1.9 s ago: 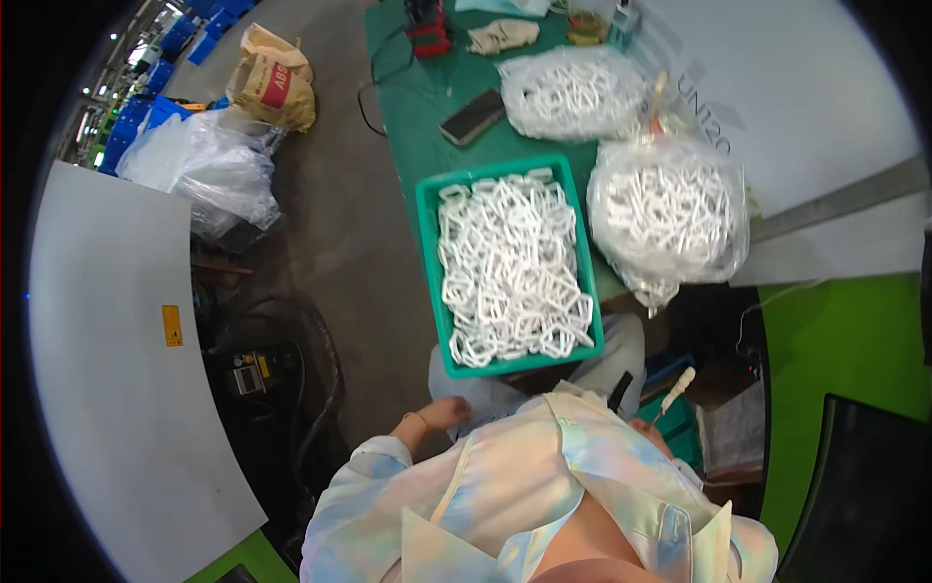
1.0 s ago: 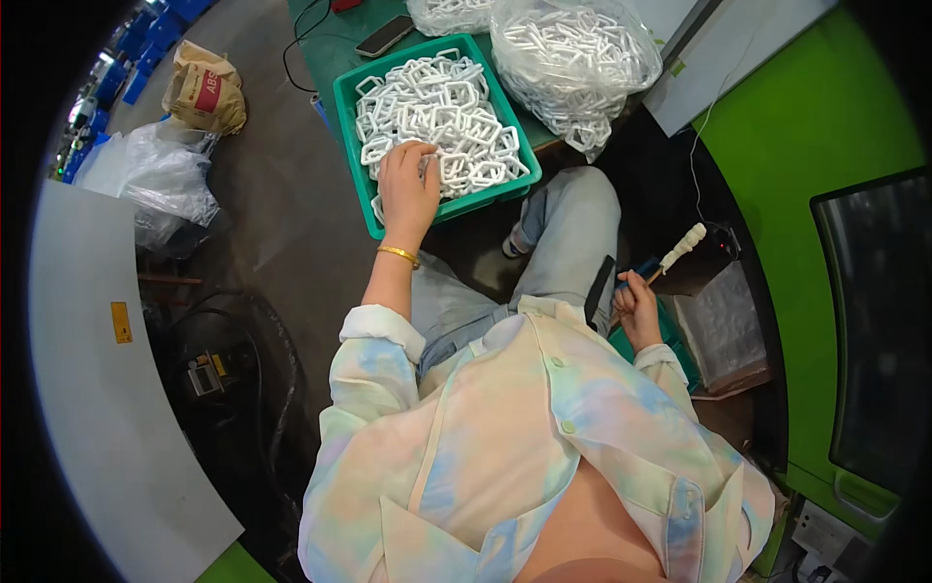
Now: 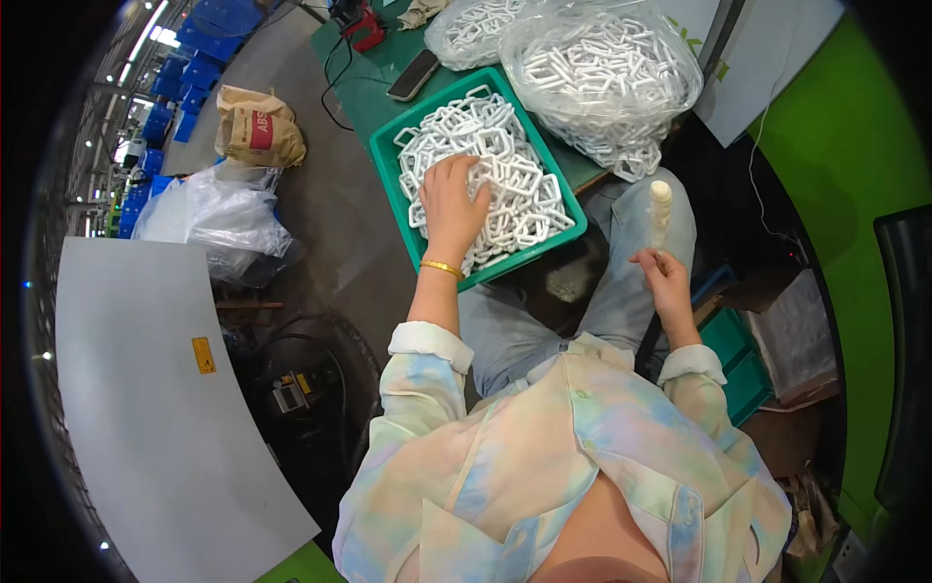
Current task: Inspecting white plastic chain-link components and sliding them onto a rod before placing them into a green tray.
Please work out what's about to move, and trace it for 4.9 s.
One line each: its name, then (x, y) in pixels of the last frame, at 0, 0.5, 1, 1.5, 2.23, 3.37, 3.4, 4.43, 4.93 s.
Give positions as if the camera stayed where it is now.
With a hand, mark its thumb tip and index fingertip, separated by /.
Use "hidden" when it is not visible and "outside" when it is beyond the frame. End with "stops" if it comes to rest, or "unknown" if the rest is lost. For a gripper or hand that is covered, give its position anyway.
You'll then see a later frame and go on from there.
wooden stick wrapped in cream cloth: (658, 222) (671, 207) (567, 174) (487, 182) (480, 127) (469, 175) (467, 179) (678, 151) (678, 153)
small bunch of white plastic links: hidden (488, 145) (453, 184) (451, 183) (473, 190) (462, 204) (460, 204) (560, 26) (566, 20)
left hand: (482, 187)/(477, 164) (488, 149)/(486, 133) (460, 190)/(448, 179) (456, 179)/(452, 167) (469, 186)/(479, 181) (443, 196)/(460, 174) (441, 197)/(458, 174) (559, 21)/(573, 7) (565, 19)/outside
right hand: (641, 252)/(633, 259) (657, 242)/(647, 251) (598, 234)/(581, 231) (542, 224)/(533, 227) (522, 186)/(521, 183) (522, 209)/(521, 216) (521, 217)/(521, 225) (681, 213)/(663, 210) (684, 211)/(666, 210)

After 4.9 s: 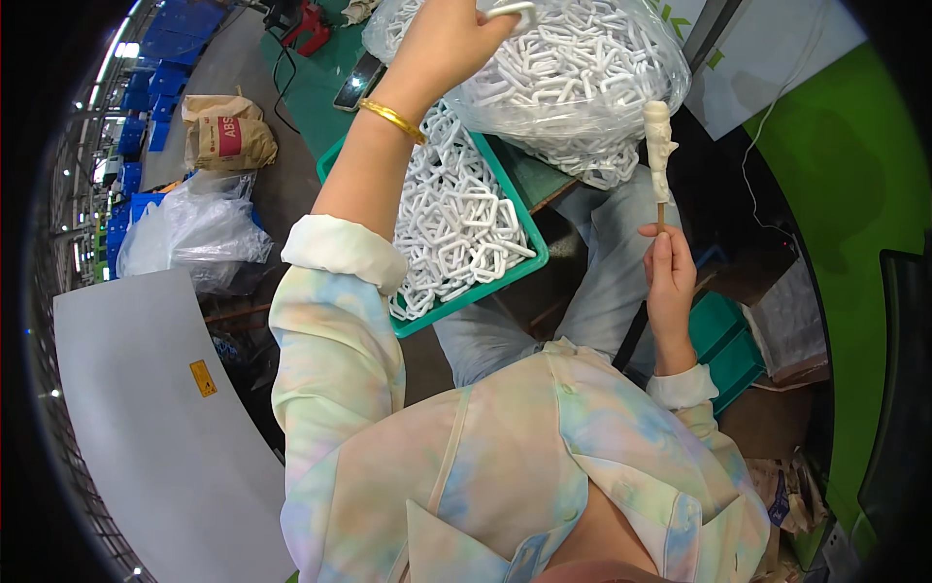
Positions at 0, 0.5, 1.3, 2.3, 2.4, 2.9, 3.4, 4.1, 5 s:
wooden stick wrapped in cream cloth: (658, 163) (635, 163) (593, 164) (448, 162) (422, 169) (473, 150) (463, 231) (658, 177) (642, 184)
small bunch of white plastic links: hidden hidden hidden (455, 235) (449, 249) (440, 240) (408, 235) hidden hidden
left hand: (509, 14)/outside (463, 192)/(463, 164) (420, 222)/(418, 208) (452, 226)/(466, 210) (454, 227)/(472, 209) (435, 231)/(445, 204) (400, 218)/(411, 191) (509, 11)/outside (496, 225)/(503, 206)

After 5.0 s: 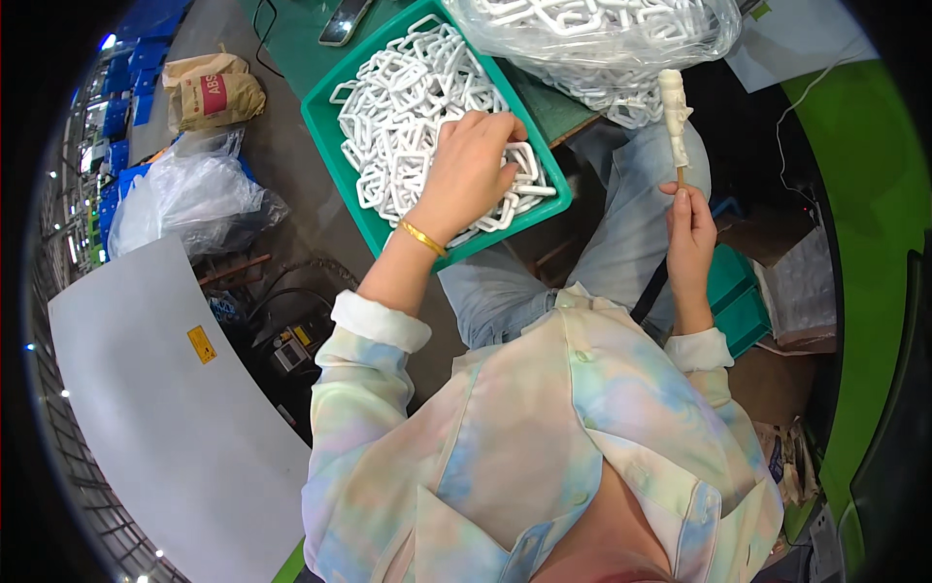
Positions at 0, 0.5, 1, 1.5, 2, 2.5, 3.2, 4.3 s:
wooden stick wrapped in cream cloth: (676, 128) (668, 129) (641, 128) (508, 129) (451, 95) (448, 166) (418, 95) (647, 113)
small bunch of white plastic links: hidden (484, 180) (466, 160) (430, 161) (486, 172) (439, 161) (438, 177) outside
left hand: (510, 163)/(519, 142) (470, 177)/(485, 153) (458, 171)/(466, 152) (428, 154)/(438, 139) (476, 170)/(466, 136) (425, 146)/(440, 134) (425, 166)/(440, 137) outside
right hand: (681, 192)/(663, 187) (674, 196)/(655, 192) (658, 198)/(640, 190) (552, 198)/(546, 193) (501, 197)/(510, 174) (524, 207)/(523, 208) (469, 181)/(466, 164) (667, 186)/(642, 177)

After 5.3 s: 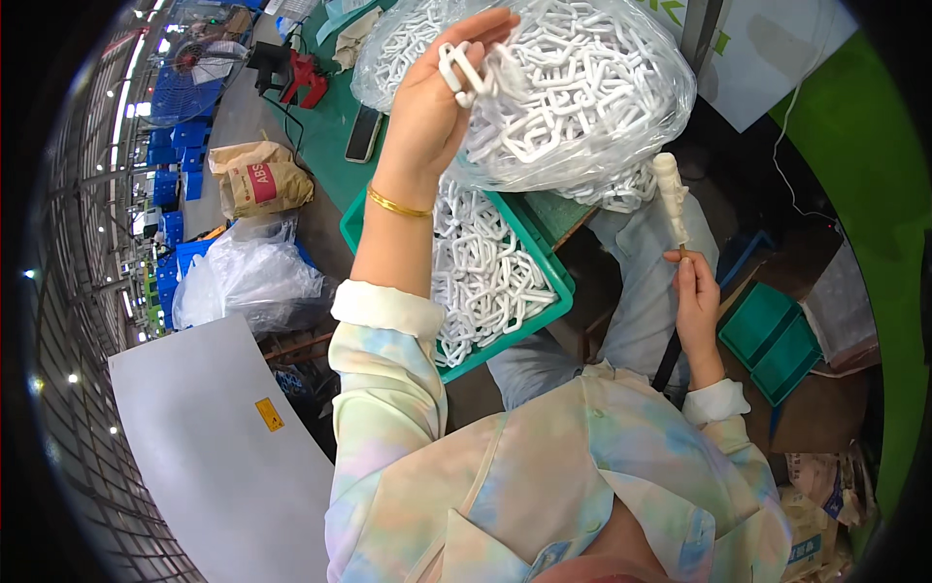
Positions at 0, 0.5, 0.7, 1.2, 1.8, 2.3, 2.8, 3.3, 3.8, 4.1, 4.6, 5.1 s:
wooden stick wrapped in cream cloth: (673, 206) (674, 210) (672, 211) (666, 208) (673, 196) (671, 194) (672, 193) (672, 192) (661, 200) (531, 256) (528, 218) (472, 234)
small bunch of white plastic links: (472, 74) (468, 33) (503, 83) hidden hidden hidden hidden hidden hidden hidden hidden hidden
small bunch of white plastic links: hidden hidden hidden hidden hidden hidden hidden (545, 280) (491, 249) (474, 257) (497, 280) (509, 283)
left hand: (461, 39)/(484, 8) (466, 48)/(484, 1) (500, 75)/(503, 39) (525, 59)/(528, 19) (483, 221)/(481, 205) (521, 296)/(532, 254) (528, 283)/(540, 265) (535, 278)/(537, 264) (491, 256)/(485, 240) (475, 267)/(471, 246) (484, 286)/(475, 256) (500, 286)/(505, 266)
right hand: (684, 260)/(666, 257) (683, 263)/(667, 260) (680, 264)/(667, 259) (677, 261)/(665, 255) (678, 254)/(667, 247) (677, 255)/(668, 247) (677, 253)/(669, 245) (677, 253)/(667, 245) (668, 262)/(657, 252) (576, 311)/(566, 307) (543, 307)/(548, 290) (530, 305)/(538, 286)

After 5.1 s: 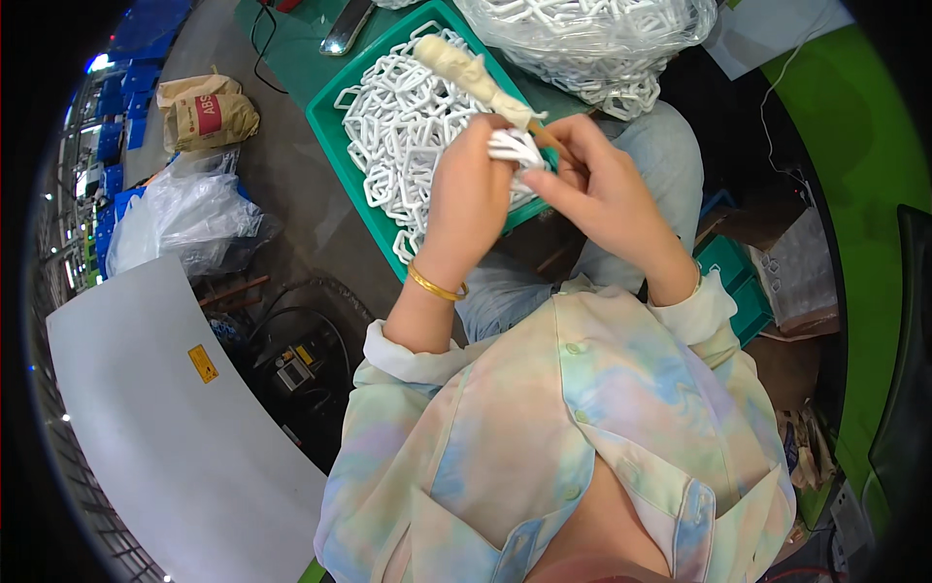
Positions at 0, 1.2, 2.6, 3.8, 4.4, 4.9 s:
wooden stick wrapped in cream cloth: (485, 90) (566, 56) (552, 69) (717, 82) outside outside
large clear plastic bag of white links: (590, 28) (590, 28) (590, 28) (590, 28) outside outside
small bunch of white plastic links: (515, 150) (509, 147) (480, 132) hidden hidden hidden
left hand: (503, 157)/(511, 135) (509, 125)/(535, 114) (479, 121)/(491, 87) outside outside outside
right hand: (542, 173)/(550, 156) (549, 142)/(552, 120) (614, 129)/(601, 143) (709, 129)/(698, 124) (665, 2)/(669, 15) outside

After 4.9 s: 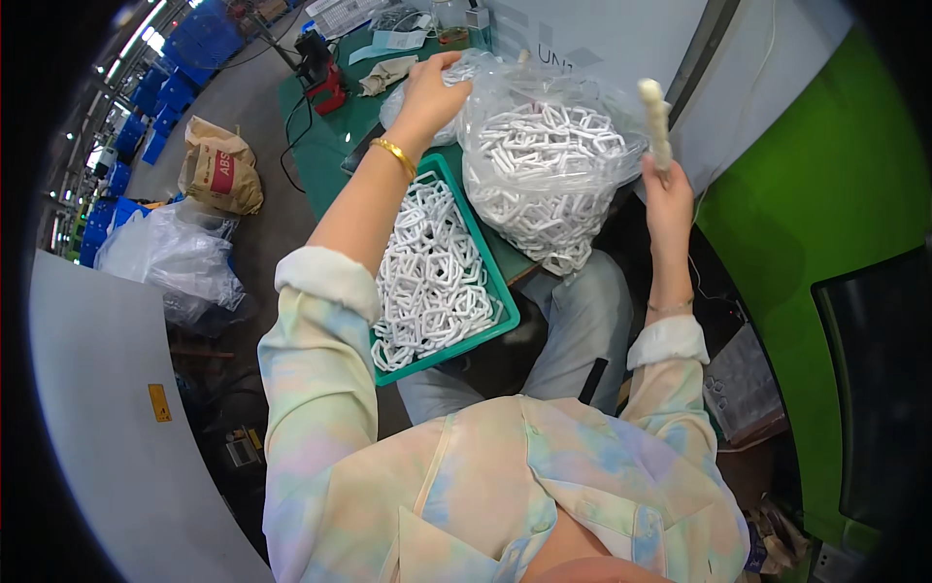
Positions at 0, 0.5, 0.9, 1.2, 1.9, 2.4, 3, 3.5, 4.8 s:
wooden stick wrapped in cream cloth: (658, 131) (711, 223) (715, 251) (713, 252) (688, 226) (595, 164) (673, 197) (686, 198) (699, 236)
large clear plastic bag of white links: (549, 163) (554, 184) (554, 184) (554, 184) (554, 184) (550, 167) (563, 164) (560, 163) (549, 186)
left hand: (466, 78)/(457, 59) (720, 542)/(796, 511) outside outside (568, 308)/(589, 255) (555, 253)/(543, 237) (539, 140)/(543, 127) (523, 158)/(519, 144) (536, 262)/(538, 227)
right hand: (648, 155)/(647, 150) (683, 239)/(681, 229) (686, 270)/(685, 256) (692, 276)/(690, 260) (663, 254)/(653, 243) (615, 196)/(611, 174) (649, 210)/(628, 222) (660, 211)/(636, 214) (667, 255)/(646, 249)

